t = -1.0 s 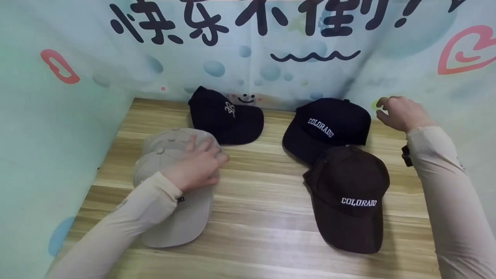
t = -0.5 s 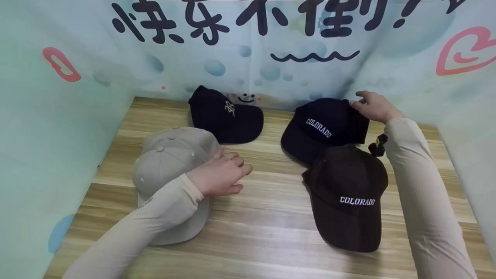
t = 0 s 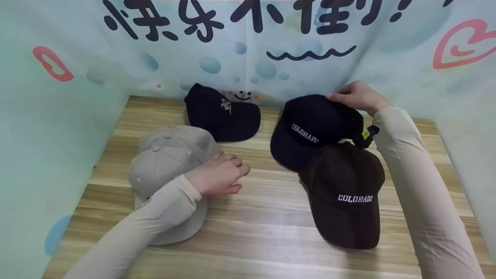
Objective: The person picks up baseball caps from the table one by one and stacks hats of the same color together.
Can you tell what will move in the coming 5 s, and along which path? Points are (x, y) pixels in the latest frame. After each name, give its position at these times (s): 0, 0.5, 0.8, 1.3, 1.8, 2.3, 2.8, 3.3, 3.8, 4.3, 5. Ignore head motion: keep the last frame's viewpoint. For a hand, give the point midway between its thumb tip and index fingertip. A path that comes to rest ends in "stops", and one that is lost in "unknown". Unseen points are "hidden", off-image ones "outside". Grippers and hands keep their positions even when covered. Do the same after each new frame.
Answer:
black COLORADO baseball cap: (315, 129) (304, 111) (285, 104) (272, 169) (262, 173) (259, 169) stops
left hand: (241, 175) (238, 175) (238, 171) (225, 159) (225, 152) (220, 147) (198, 111) (195, 98) (193, 91) (192, 88) unknown
right hand: (327, 94) (310, 83) (299, 83) (270, 134) (251, 127) (257, 161) (269, 203) (268, 204) (270, 202) (277, 194) (278, 195)

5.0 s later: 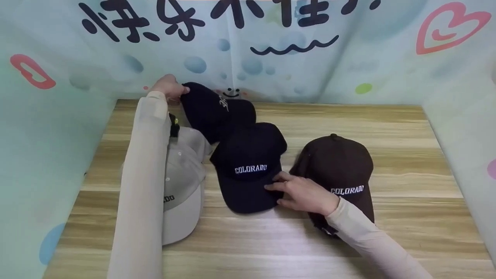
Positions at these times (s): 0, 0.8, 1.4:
black baseball cap with R logo: (206, 105) (199, 96) (197, 83)

